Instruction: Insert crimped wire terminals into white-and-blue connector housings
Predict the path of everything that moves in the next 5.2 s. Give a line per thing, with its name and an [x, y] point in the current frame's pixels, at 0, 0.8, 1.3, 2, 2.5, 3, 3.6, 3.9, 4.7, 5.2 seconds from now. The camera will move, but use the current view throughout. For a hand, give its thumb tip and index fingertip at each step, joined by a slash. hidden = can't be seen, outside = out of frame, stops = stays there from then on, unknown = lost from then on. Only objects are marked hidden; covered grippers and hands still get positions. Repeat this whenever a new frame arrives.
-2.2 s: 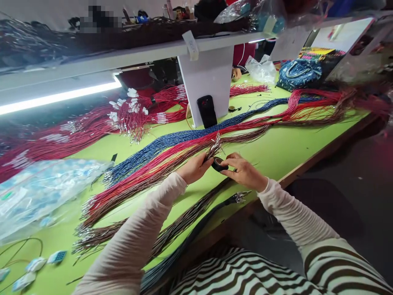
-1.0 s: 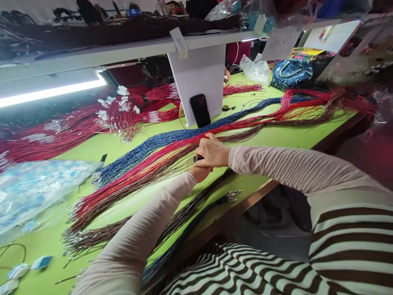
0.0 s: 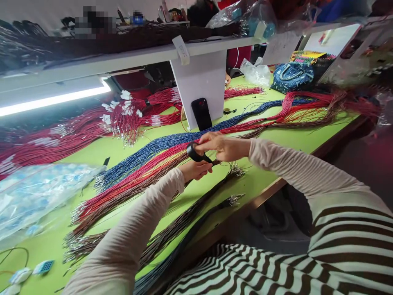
black tape roll: [195, 152] [239, 137] [258, 131] [268, 153] stops
short brown wire bundle: [172, 188] [172, 178] [152, 202] [159, 200] [155, 205] stops
long brown wire bundle: [175, 164] [175, 164] [175, 164] [175, 164] [175, 164] [175, 164] [171, 173] [170, 175] stops
left hand: [216, 166]/[210, 172] [211, 156]/[214, 151] [216, 166]/[218, 155] [174, 197]/[174, 188] [140, 219]/[147, 210] [133, 221]/[143, 214] [127, 207]/[130, 190] [120, 202]/[133, 195] [155, 179]/[159, 178] [101, 194]/[109, 194]
right hand: [212, 157]/[195, 156] [206, 151]/[209, 157] [253, 134]/[257, 126] [215, 177]/[208, 170] [212, 176]/[202, 173] [223, 147]/[218, 140] [221, 149]/[216, 148] [204, 159]/[200, 159] [195, 168]/[189, 167] [195, 167]/[190, 164]

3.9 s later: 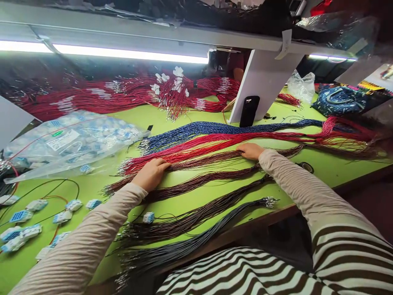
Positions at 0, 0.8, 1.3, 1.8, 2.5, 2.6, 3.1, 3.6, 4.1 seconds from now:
white-and-blue connector housing: [93, 204] [93, 204] [93, 204] [93, 204] [93, 204] [93, 204] [132, 187] [164, 173] [164, 173]
left hand: [163, 169]/[172, 166] [196, 158]/[197, 158] [146, 156]/[150, 158] [146, 172]/[149, 168] [149, 193]/[151, 185] [149, 192]/[150, 185] [12, 219]/[17, 210] [70, 234]/[75, 222] [132, 236]/[138, 223]
right hand: [242, 154]/[235, 153] [232, 160]/[224, 157] [232, 159]/[226, 155] [229, 148]/[227, 146] [194, 185]/[187, 176] [183, 199]/[173, 193] [82, 213]/[86, 205] [164, 176]/[164, 172] [195, 216]/[191, 203]

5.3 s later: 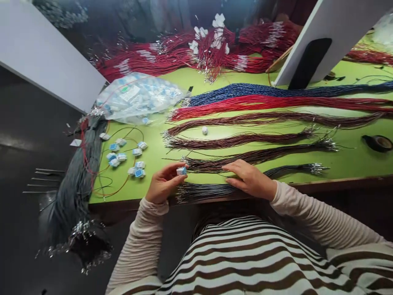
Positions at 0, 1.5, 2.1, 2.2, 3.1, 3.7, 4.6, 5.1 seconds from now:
white-and-blue connector housing: [182, 171] [191, 178] [191, 176] [190, 175] [185, 173] [186, 171] stops
left hand: [185, 176]/[184, 164] [193, 181]/[198, 174] [193, 180]/[197, 171] [191, 179]/[195, 171] [185, 177]/[188, 167] [186, 177]/[187, 165] stops
right hand: [226, 181]/[220, 171] [220, 157]/[217, 157] [193, 162]/[193, 165] [190, 162]/[192, 165] [199, 163]/[200, 168] [191, 163]/[190, 165] [192, 166]/[194, 168] [194, 170]/[194, 173]

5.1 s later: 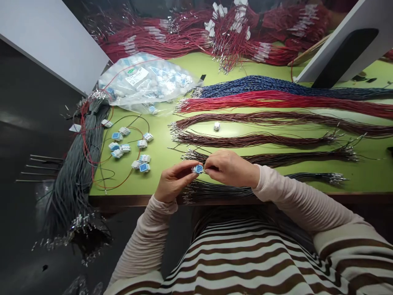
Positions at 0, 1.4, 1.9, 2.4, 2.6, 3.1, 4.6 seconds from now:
white-and-blue connector housing: [198, 169] [196, 168] [196, 166] [198, 173] [202, 165] [205, 166] [206, 162]
left hand: [198, 175]/[199, 163] [197, 174]/[198, 162] [195, 172]/[196, 161] [197, 176]/[201, 167] [203, 170]/[210, 161] [204, 169]/[211, 164] [204, 165]/[211, 158]
right hand: [206, 170]/[206, 173] [200, 171]/[201, 172] [201, 169]/[202, 170] [233, 154]/[226, 153] [236, 160]/[232, 157] stops

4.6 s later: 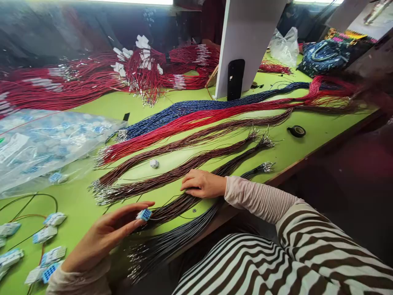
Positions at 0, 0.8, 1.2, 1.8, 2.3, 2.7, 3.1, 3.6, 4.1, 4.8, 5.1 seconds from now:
white-and-blue connector housing: [144, 216] [144, 211] [144, 210] [145, 209] [144, 210] [146, 209] [146, 209] [147, 205] [150, 204] [149, 207] [147, 207]
left hand: [143, 221]/[151, 206] [139, 219]/[146, 205] [138, 219]/[145, 205] [141, 217]/[147, 204] [142, 216]/[149, 203] [143, 217]/[150, 203] [143, 215]/[149, 203] [142, 214]/[147, 201] [144, 212]/[148, 200] stops
right hand: [186, 192]/[181, 192] [186, 192]/[181, 192] [186, 192]/[180, 192] [186, 191]/[180, 192] [206, 166]/[193, 154] [212, 161]/[201, 149] [223, 150]/[221, 151] [224, 150]/[222, 149] [224, 152]/[217, 148] [231, 146]/[226, 144] [231, 147]/[225, 143]

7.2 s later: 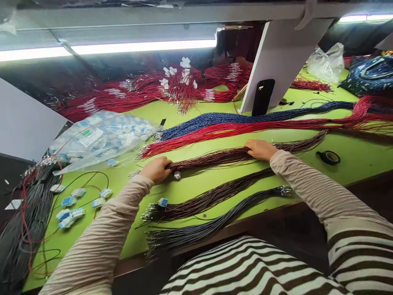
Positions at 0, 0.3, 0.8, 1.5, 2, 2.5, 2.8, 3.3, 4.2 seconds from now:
short brown wire bundle: [210, 159] [212, 168] [209, 154] [207, 154] [191, 130] [194, 135] [204, 169] [213, 168] [210, 172]
long brown wire bundle: [231, 155] [232, 164] [230, 166] [230, 166] [228, 153] stops
left hand: [172, 167]/[172, 168] [175, 179]/[173, 182] [168, 170]/[173, 166] [169, 173]/[171, 167] [167, 163]/[166, 162] [156, 158]/[156, 152] [157, 184]/[158, 180] [171, 183]/[176, 177] [165, 208]/[170, 198]
right hand: [248, 150]/[247, 151] [252, 156]/[249, 156] [246, 147]/[239, 143] [245, 143]/[241, 141] [224, 130]/[222, 129] [226, 138]/[222, 135] [252, 159]/[246, 156] [261, 162]/[249, 158] [185, 193]/[179, 188]

